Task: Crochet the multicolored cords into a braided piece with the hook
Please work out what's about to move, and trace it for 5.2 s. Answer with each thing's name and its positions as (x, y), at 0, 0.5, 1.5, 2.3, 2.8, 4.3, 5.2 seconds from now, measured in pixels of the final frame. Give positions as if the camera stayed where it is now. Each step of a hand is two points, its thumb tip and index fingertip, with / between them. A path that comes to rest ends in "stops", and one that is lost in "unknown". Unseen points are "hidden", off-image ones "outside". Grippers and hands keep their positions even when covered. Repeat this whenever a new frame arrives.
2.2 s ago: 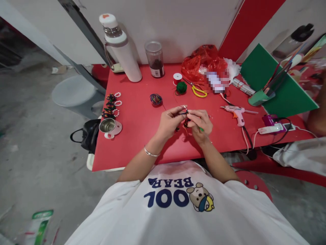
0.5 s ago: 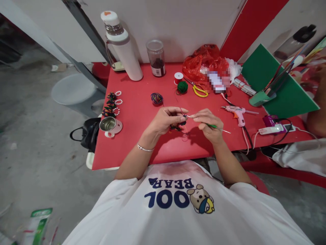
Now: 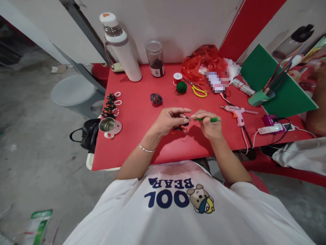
green-handled crochet hook: (208, 120) (201, 126) (199, 130) (207, 119) (203, 128) (209, 119) (213, 123)
left hand: (191, 121)/(190, 111) (192, 117)/(188, 105) (185, 114)/(183, 109) (188, 118)/(188, 110) (187, 117)/(186, 111) (192, 120)/(190, 111) (191, 124)/(191, 115)
right hand: (203, 120)/(194, 118) (192, 124)/(187, 116) (185, 126)/(183, 120) (206, 116)/(195, 116) (193, 130)/(189, 119) (207, 117)/(198, 116) (201, 126)/(199, 121)

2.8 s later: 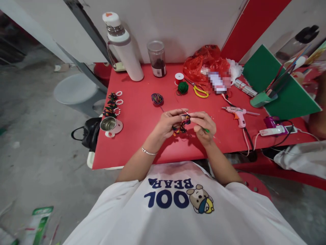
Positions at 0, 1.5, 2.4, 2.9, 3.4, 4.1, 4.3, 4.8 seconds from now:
green-handled crochet hook: (204, 129) (211, 120) (214, 125) (219, 126) (210, 121) (209, 126) (213, 127) (215, 121)
left hand: (188, 118)/(187, 112) (193, 121)/(191, 112) (192, 125)/(192, 116) (191, 129)/(193, 119) (194, 124)/(194, 115) (193, 119)/(191, 111) (191, 121)/(190, 114) (192, 124)/(192, 118)
right hand: (194, 131)/(190, 120) (208, 118)/(199, 117) (202, 127)/(200, 122) (202, 130)/(201, 126) (204, 119)/(198, 119) (196, 123)/(195, 119) (197, 128)/(197, 122) (205, 123)/(200, 122)

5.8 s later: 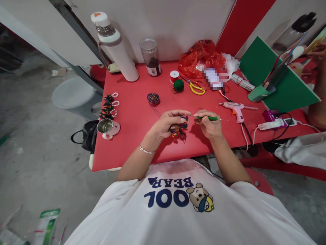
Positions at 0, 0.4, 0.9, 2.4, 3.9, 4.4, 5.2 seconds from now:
green-handled crochet hook: (208, 118) (206, 119) (209, 119) (201, 113) (204, 121) (199, 118) (203, 119)
multicolored crocheted cord piece: (180, 127) (182, 126) (181, 128) (183, 119) (174, 122) (183, 118) (174, 117)
left hand: (187, 122)/(190, 115) (190, 122)/(192, 113) (187, 124)/(191, 115) (188, 115)/(187, 106) (179, 117)/(181, 110) (182, 115)/(184, 104) (177, 115)/(179, 108)
right hand: (202, 118)/(198, 116) (200, 117)/(196, 116) (202, 120)/(197, 117) (198, 112)/(191, 109) (190, 123)/(186, 120) (191, 114)/(186, 113) (191, 121)/(186, 113)

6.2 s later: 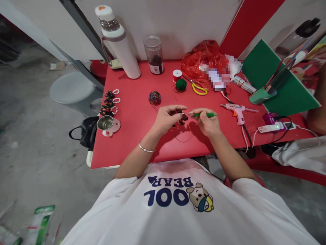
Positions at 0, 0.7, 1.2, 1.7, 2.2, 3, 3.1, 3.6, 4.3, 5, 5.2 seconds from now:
green-handled crochet hook: (205, 115) (209, 119) (214, 120) (199, 107) (178, 100) (180, 98) (180, 98) (180, 98) (182, 100) (183, 101) (184, 103)
multicolored crocheted cord piece: (181, 118) (180, 120) (176, 120) (182, 118) (172, 116) (175, 118) stops
left hand: (184, 116)/(187, 109) (182, 117)/(187, 109) (179, 118)/(186, 113) (185, 114)/(185, 112) (172, 105)/(169, 112) (173, 106)/(170, 113) (173, 106)/(170, 114) (174, 106)/(170, 114) stops
right hand: (200, 113)/(192, 112) (196, 120)/(192, 114) (198, 124)/(194, 118) (192, 105)/(186, 107) (172, 109)/(173, 110) (174, 112)/(175, 113) stops

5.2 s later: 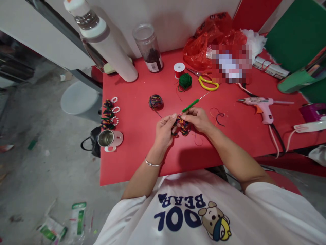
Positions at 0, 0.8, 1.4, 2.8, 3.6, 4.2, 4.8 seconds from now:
green-handled crochet hook: (191, 105) (202, 118) (196, 133) (204, 115) (196, 133) (195, 134) (206, 129)
multicolored crocheted cord piece: (182, 127) (183, 128) (179, 126) (177, 130) (180, 119) (176, 130) (174, 133)
left hand: (178, 113)/(178, 121) (185, 119)/(182, 119) (183, 122)/(180, 113) (180, 129)/(182, 118) (178, 118)/(178, 114) (179, 125)/(179, 118) (177, 127)/(179, 122)
right hand: (179, 117)/(183, 117) (185, 114)/(187, 123) (182, 126)/(180, 123) (188, 121)/(187, 122) (183, 126)/(176, 122) (183, 130)/(177, 126) (191, 129)/(188, 130)

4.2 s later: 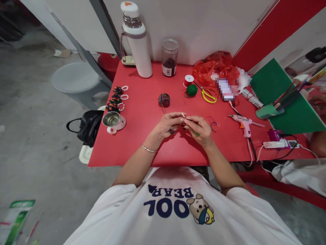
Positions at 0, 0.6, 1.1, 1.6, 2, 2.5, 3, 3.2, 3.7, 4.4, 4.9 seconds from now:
green-handled crochet hook: (195, 131) (205, 128) (196, 129) (193, 132) (203, 129) (206, 132) (203, 131) (200, 130) (204, 132) (212, 132) (200, 130)
multicolored crocheted cord piece: (181, 125) (179, 127) (179, 127) (181, 126) (180, 126) (179, 127) (181, 127) (182, 128) (179, 129) (178, 131) (182, 128)
left hand: (186, 120)/(185, 116) (183, 123)/(184, 119) (185, 120)/(185, 115) (188, 119)/(185, 111) (187, 120)/(185, 113) (186, 122)/(185, 116) (186, 121)/(186, 115) (186, 122)/(187, 115) (185, 123)/(187, 116) (184, 128)/(188, 122) (190, 124)/(189, 115)
right hand: (186, 127)/(182, 122) (194, 125)/(190, 127) (188, 126)/(184, 121) (185, 127)/(184, 120) (193, 129)/(188, 122) (193, 132)/(188, 125) (192, 129)/(188, 123) (191, 128)/(186, 122) (193, 133)/(188, 126) (199, 132)/(193, 129) (190, 127)/(185, 122)

